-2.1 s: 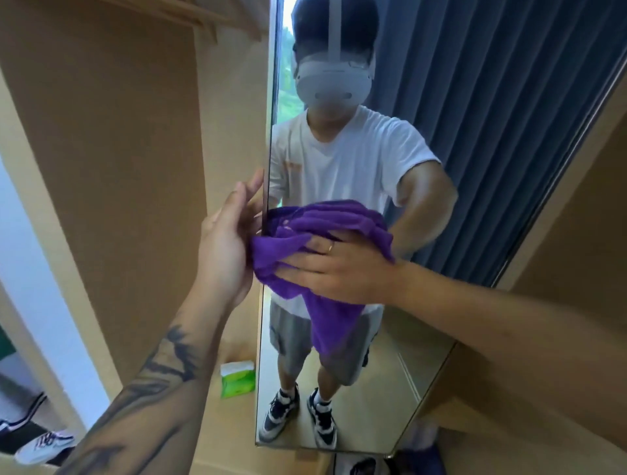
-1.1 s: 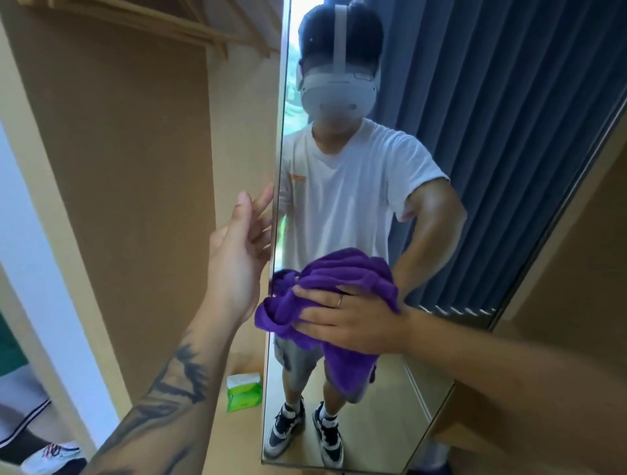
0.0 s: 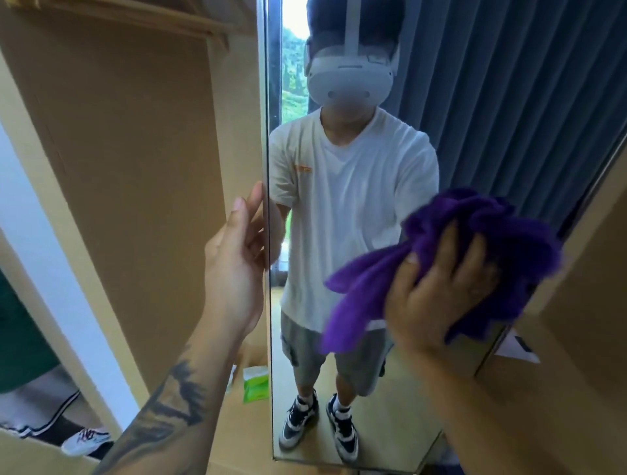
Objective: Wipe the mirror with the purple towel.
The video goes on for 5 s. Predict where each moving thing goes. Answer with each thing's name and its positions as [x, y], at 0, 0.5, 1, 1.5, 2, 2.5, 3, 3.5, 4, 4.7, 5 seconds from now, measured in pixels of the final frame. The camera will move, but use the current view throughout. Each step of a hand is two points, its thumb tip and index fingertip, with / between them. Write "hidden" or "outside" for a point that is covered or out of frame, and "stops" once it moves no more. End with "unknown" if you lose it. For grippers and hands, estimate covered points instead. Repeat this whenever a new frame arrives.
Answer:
purple towel: [456, 264] [342, 260] [405, 263] [413, 292] [443, 341] [425, 355] [440, 328] [447, 285] [437, 294] [380, 313] [370, 277]
left hand: [242, 199]/[269, 187] [235, 201]/[266, 193] [247, 207]/[266, 192] [249, 215]/[258, 194] [270, 278]/[262, 247] [270, 280]/[263, 257] [268, 275]/[268, 263] [267, 277]/[270, 268] [266, 278]/[270, 271] [267, 274]/[269, 267] [273, 267]/[276, 264]
right hand: [420, 248]/[451, 224] [321, 263]/[311, 227] [365, 248]/[404, 221] [387, 304]/[370, 275] [424, 357]/[400, 338] [405, 365]/[389, 345] [404, 336]/[399, 307] [411, 302]/[399, 275] [409, 312]/[390, 289] [366, 328]/[342, 311] [356, 284]/[332, 264]

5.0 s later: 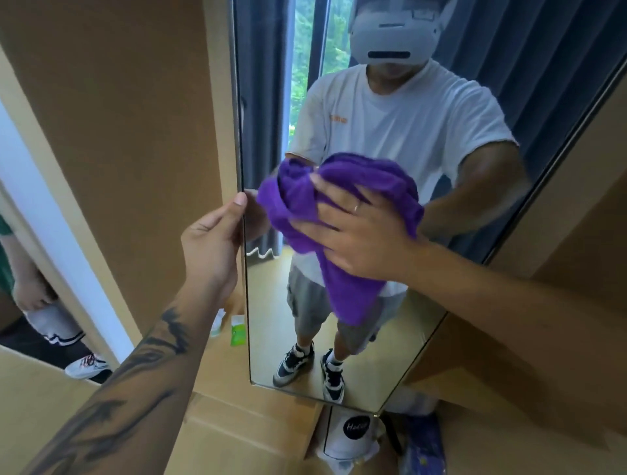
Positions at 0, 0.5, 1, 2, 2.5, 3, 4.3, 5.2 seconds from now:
purple towel: [341, 220] [311, 216] [292, 234] [295, 240] [411, 268] [289, 250] [417, 308] [382, 333]
left hand: [243, 202]/[250, 202] [238, 206]/[245, 215] [215, 196]/[243, 204] [218, 207]/[239, 212] [237, 229]/[234, 212] [238, 242]/[244, 225] [238, 273]/[242, 251] [245, 278]/[236, 255]
right hand: [327, 227]/[304, 204] [296, 229]/[273, 200] [272, 241]/[259, 236] [279, 246]/[264, 239] [379, 275]/[394, 236] [251, 264]/[267, 230] [413, 313]/[390, 299] [371, 345]/[356, 327]

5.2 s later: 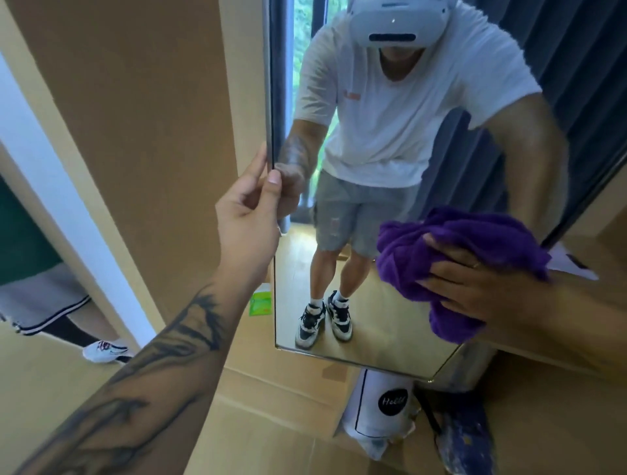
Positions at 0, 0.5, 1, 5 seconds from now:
purple towel: [456, 262] [460, 264] [456, 254] [449, 286]
left hand: [273, 180]/[259, 151] [273, 188]/[256, 164] [273, 189]/[257, 164] unknown
right hand: [438, 280]/[417, 258] [437, 275]/[411, 259] [427, 262]/[407, 244] [419, 296]/[408, 272]

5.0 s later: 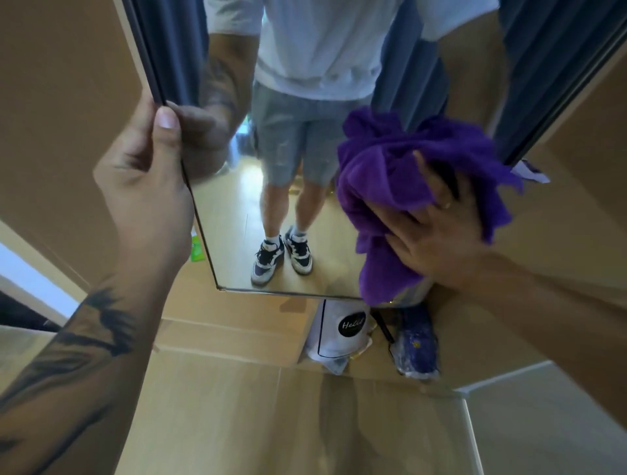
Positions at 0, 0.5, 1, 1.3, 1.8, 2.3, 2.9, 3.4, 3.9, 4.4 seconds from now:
purple towel: [419, 191] [402, 219] [390, 230] [404, 228] [404, 214] [414, 239] [318, 230] [352, 234] [398, 242] [248, 255]
right hand: [383, 208]/[370, 178] [367, 229]/[365, 193] [364, 220]/[375, 186] [386, 207]/[430, 170] [380, 190]/[433, 155] [389, 227]/[422, 186] [292, 227]/[287, 189] [316, 212]/[361, 176] [371, 224]/[402, 186] [226, 262]/[212, 230]

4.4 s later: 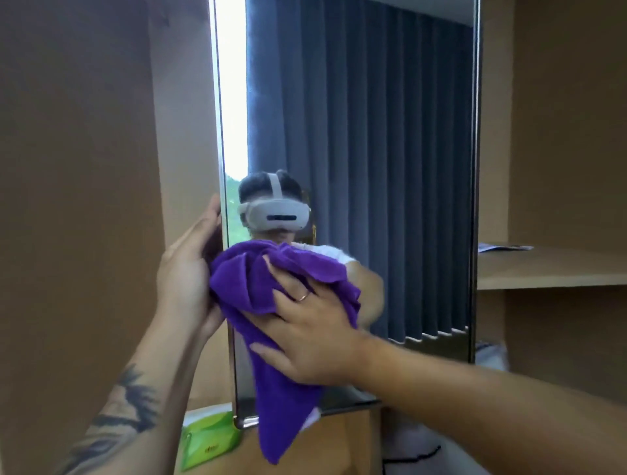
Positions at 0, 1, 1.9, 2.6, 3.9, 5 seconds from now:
purple towel: [282, 318] [302, 324] [338, 301] [296, 341] [361, 363] [416, 338]
left hand: [225, 207]/[238, 200] [233, 233]/[233, 214] [230, 234]/[230, 214] [234, 259]/[230, 232] [238, 333]/[234, 310] [227, 333]/[229, 315]
right hand: [258, 333]/[244, 289] [304, 353]/[277, 322] [292, 299]/[321, 259] [255, 359]/[268, 304] [317, 366]/[342, 325] [405, 363]/[393, 343]

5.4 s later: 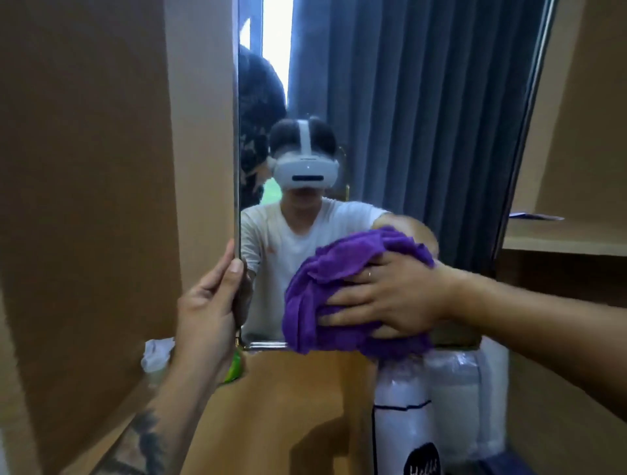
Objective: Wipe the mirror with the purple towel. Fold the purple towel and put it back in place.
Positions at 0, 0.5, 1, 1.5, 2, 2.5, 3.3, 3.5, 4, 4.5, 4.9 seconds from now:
purple towel: [355, 292] [313, 261] [311, 263] [408, 292] [446, 292] [304, 311] [358, 299] [340, 318] [358, 406] outside [430, 417]
left hand: [241, 264]/[240, 240] [243, 269]/[247, 247] [247, 271]/[252, 243] [256, 264]/[245, 243] [246, 269]/[242, 245] [237, 271]/[242, 248] [240, 268]/[238, 244] [237, 270]/[232, 246] [352, 412]/[341, 389] outside [413, 350]/[432, 347]
right hand: [360, 326]/[320, 305] [309, 280]/[281, 249] [315, 286]/[291, 257] [376, 276]/[409, 256] [413, 299]/[420, 251] [288, 336]/[281, 301] [326, 295]/[357, 263] [312, 324]/[332, 281] [324, 434]/[350, 379] outside/[407, 462] [435, 379]/[437, 350]

